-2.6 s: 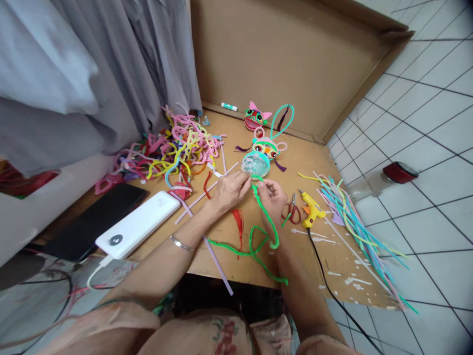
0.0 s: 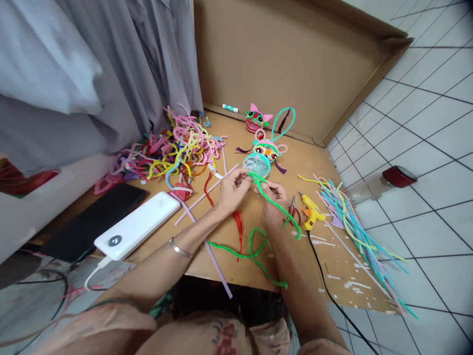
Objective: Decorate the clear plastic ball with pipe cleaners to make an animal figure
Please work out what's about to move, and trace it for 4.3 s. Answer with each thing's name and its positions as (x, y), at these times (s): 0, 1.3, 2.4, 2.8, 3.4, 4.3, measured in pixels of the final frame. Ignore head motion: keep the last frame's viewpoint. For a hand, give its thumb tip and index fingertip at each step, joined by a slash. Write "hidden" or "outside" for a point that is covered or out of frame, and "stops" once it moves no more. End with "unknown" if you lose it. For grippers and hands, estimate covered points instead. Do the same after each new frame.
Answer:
green pipe cleaner: (276, 205) (276, 199) (255, 209) (256, 213) (254, 206) (250, 206)
left hand: (253, 179)/(251, 177) (255, 185)/(253, 186) (249, 187)/(253, 184) (252, 180)/(247, 192) (252, 175)/(246, 188) (259, 186)/(251, 184)
right hand: (263, 183)/(264, 184) (258, 187)/(261, 186) (251, 187)/(254, 187) (246, 190)/(252, 196) (247, 190)/(250, 195) (262, 182)/(262, 180)

